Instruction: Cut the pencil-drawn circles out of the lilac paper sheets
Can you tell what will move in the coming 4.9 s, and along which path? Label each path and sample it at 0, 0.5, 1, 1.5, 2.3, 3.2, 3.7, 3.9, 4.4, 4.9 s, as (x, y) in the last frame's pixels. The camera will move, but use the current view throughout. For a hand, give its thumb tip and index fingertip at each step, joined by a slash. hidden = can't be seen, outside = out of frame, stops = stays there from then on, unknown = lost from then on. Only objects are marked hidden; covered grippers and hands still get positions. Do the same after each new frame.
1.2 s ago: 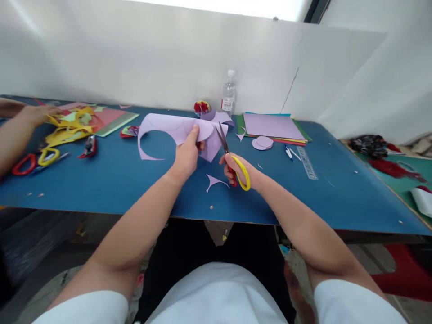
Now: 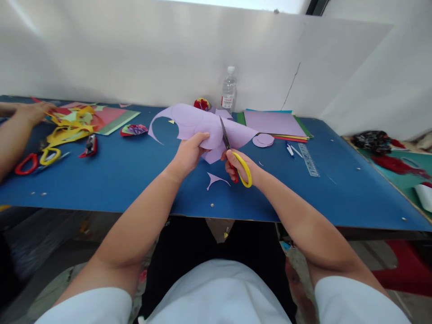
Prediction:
lilac paper sheet with drawn circles: (206, 126) (210, 125) (213, 127) (214, 125) (211, 124) (209, 126) (211, 127) (213, 128) (218, 126) (211, 123)
left hand: (210, 131)/(207, 137) (209, 128)/(205, 127) (210, 129)/(205, 132) (210, 130)/(204, 129) (210, 134)/(206, 130) (208, 132)/(203, 129) (205, 127)/(202, 125) (204, 125)/(202, 124) (202, 116)/(200, 124) (203, 123)/(197, 133)

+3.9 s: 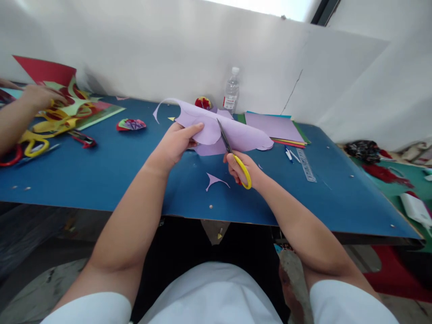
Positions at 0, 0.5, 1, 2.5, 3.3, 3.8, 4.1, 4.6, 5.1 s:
lilac paper sheet with drawn circles: (216, 129) (221, 127) (214, 123) (218, 126) (225, 126) (223, 126) (223, 126) (227, 124) (231, 125)
left hand: (207, 125)/(204, 124) (206, 115)/(202, 123) (205, 122)/(199, 132) (210, 125)/(207, 136) (209, 127)/(206, 136) (208, 128)/(204, 138) (207, 128)/(204, 135) (221, 135)/(210, 145) (217, 140)/(207, 147)

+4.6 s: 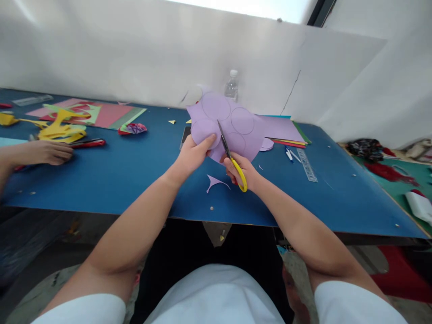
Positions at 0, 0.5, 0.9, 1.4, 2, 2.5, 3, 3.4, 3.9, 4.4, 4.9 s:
yellow and red handled scissors: (230, 157) (231, 158) (232, 157) (232, 157) (229, 162) (228, 168) stops
left hand: (220, 137)/(210, 147) (217, 142)/(207, 149) (215, 139)/(206, 147) (214, 134)/(205, 145) (213, 138)/(205, 146) (214, 142)/(208, 148) (218, 149)/(212, 153) (220, 153)/(216, 154) (221, 151)/(213, 154) (221, 150)/(213, 155) (222, 154)/(211, 160)
right hand: (220, 156)/(222, 165) (220, 157)/(221, 165) (222, 155)/(224, 165) (221, 155)/(222, 165) (214, 163)/(223, 170) (212, 170)/(223, 173) (212, 175)/(223, 173) (213, 174)/(223, 172) (213, 174)/(223, 172) (214, 176)/(223, 172) (214, 178)/(224, 172)

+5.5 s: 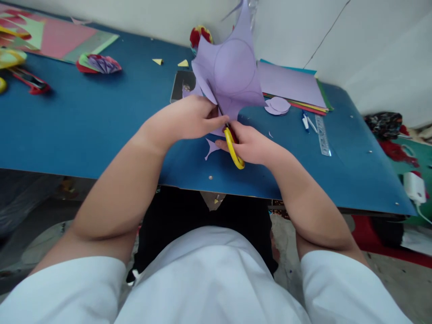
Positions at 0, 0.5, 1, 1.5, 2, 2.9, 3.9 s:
yellow and red handled scissors: (229, 135) (228, 136) (228, 137) (228, 140) (232, 132) (235, 119) (235, 117)
lilac paper sheet with drawn circles: (231, 77) (228, 77) (223, 80) (219, 82) (231, 68) (239, 69) (241, 70)
left hand: (226, 119)/(209, 126) (226, 126)/(210, 126) (223, 129)/(205, 130) (221, 131)/(204, 136) (236, 110)/(219, 122) (216, 85)/(215, 99) (219, 90)/(214, 101)
right hand: (213, 146)/(226, 139) (213, 147)/(226, 140) (214, 149)/(227, 142) (217, 152)/(228, 144) (217, 137)/(228, 133) (219, 115)/(227, 129) (215, 108)/(224, 128)

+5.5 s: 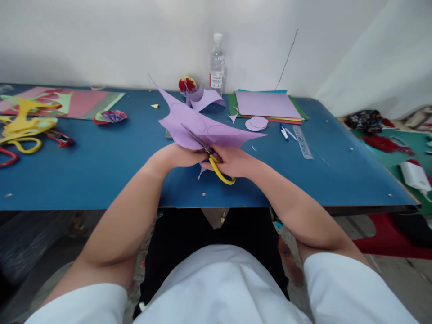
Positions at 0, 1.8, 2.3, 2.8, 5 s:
lilac paper sheet with drawn circles: hidden hidden (189, 133) hidden (208, 108)
right hand: (201, 169)/(205, 159) (205, 170)/(206, 160) (206, 171)/(206, 161) (207, 174)/(208, 162) (203, 160)/(213, 154)

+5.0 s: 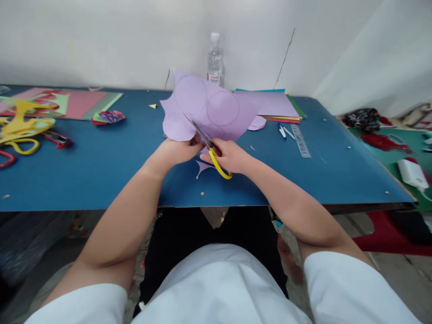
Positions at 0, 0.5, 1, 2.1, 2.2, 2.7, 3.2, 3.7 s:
yellow and red handled scissors: (211, 149) (210, 151) (210, 153) (210, 156) (209, 157) (209, 160) (211, 164) (211, 159)
lilac paper sheet with drawn circles: (206, 108) (204, 111) (201, 110) (205, 117) (205, 119) (197, 121) (196, 127) (198, 119)
left hand: (205, 144)/(198, 146) (203, 138)/(202, 140) (201, 142)/(200, 141) (199, 149)/(201, 150) (199, 151)/(201, 152) (199, 163)/(197, 165) (205, 168)/(199, 166) (200, 161)/(199, 161)
right hand: (201, 159)/(211, 154) (200, 161)/(211, 155) (203, 165)/(214, 156) (203, 167)/(210, 158) (202, 169)/(211, 159) (203, 173)/(200, 157) (204, 177)/(208, 163) (204, 172)/(207, 161)

